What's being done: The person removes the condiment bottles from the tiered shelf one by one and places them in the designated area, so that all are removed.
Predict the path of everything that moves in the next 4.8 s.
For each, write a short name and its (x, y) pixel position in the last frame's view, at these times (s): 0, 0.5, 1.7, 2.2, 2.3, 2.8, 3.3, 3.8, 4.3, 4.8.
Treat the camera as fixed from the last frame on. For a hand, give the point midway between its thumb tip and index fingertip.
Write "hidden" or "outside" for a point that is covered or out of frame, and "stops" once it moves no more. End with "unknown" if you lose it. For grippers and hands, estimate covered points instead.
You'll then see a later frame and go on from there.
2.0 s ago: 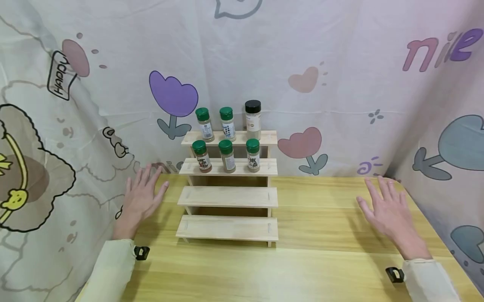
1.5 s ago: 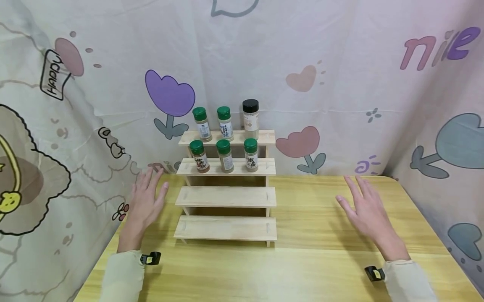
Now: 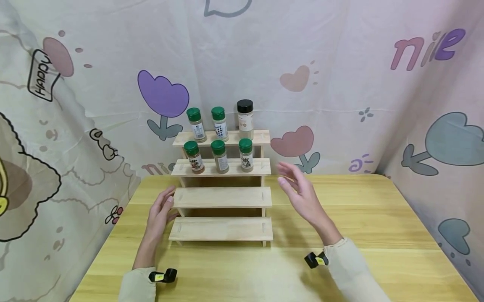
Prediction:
green-capped pale seasoning bottle with bold black lettering: (247, 155) (247, 155) (247, 156) (254, 157) (258, 159) (276, 167) (287, 174) (289, 180) (291, 184) (291, 185)
right hand: (275, 172) (256, 155) (240, 145) (251, 146) (255, 148) (275, 157) (286, 167) (288, 173) (289, 177) (290, 179)

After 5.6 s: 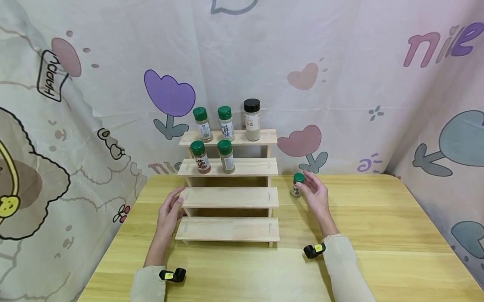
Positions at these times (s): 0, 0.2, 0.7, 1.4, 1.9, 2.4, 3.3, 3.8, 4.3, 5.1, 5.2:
green-capped brown spice bottle with white label: (226, 156) (226, 156) (226, 156) (226, 156) (226, 156) (226, 156) (226, 156) (226, 156) (229, 157) (254, 169) (259, 170)
right hand: (298, 178) (301, 176) (311, 170) (292, 169) (273, 171) (250, 160) (219, 144) (218, 145) (221, 147) (248, 159) (253, 161)

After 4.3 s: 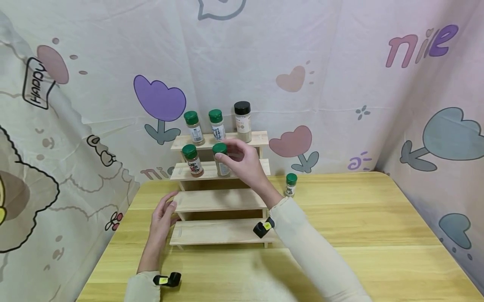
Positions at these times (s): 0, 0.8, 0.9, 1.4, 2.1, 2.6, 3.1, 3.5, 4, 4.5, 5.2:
green-capped brown spice bottle with white label: (222, 159) (246, 171) (251, 172) (270, 177) (290, 182) (303, 179) (314, 179) (313, 181) (310, 185) stops
right hand: (213, 150) (240, 160) (245, 162) (267, 168) (289, 173) (303, 171) (315, 171) (313, 174) (310, 177) (309, 179) (314, 176)

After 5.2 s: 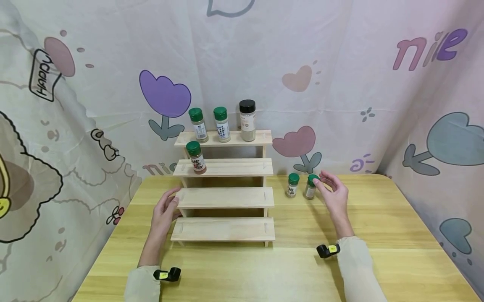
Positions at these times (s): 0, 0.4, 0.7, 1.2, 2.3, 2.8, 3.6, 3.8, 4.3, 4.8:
green-capped red spice bottle: (197, 157) (197, 157) (197, 157) (197, 157) (197, 157) (197, 157) (195, 158) (196, 157) (198, 159) (206, 167)
right hand: (316, 177) (316, 173) (303, 175) (274, 180) (217, 162) (198, 149) (184, 145) (184, 146) (186, 149) (194, 156)

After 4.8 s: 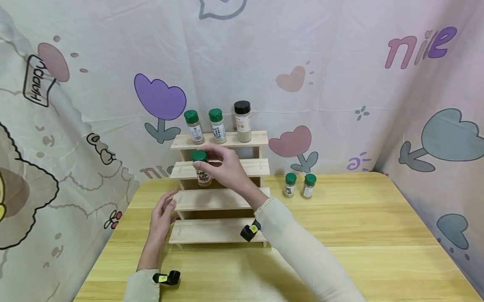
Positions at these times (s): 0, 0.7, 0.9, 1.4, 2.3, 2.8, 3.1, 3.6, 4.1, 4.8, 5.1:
green-capped red spice bottle: (202, 169) (224, 180) (230, 186) (258, 188) (301, 184) (330, 178) (335, 178) (332, 182) (329, 184) stops
right hand: (190, 158) (215, 171) (222, 177) (253, 178) (301, 176) (331, 170) (337, 171) (333, 174) (330, 175) stops

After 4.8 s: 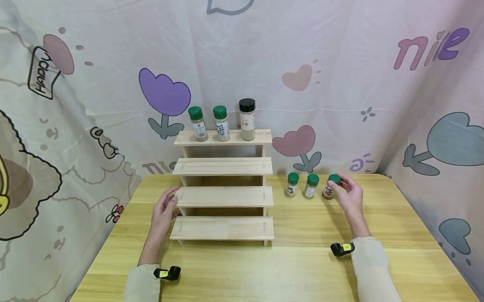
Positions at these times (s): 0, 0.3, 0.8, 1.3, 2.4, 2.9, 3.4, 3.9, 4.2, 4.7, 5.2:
right hand: (331, 178) (331, 179) (336, 177) (342, 170) (295, 148) (279, 131) (264, 113) (251, 100) (246, 99) (241, 102) (243, 103)

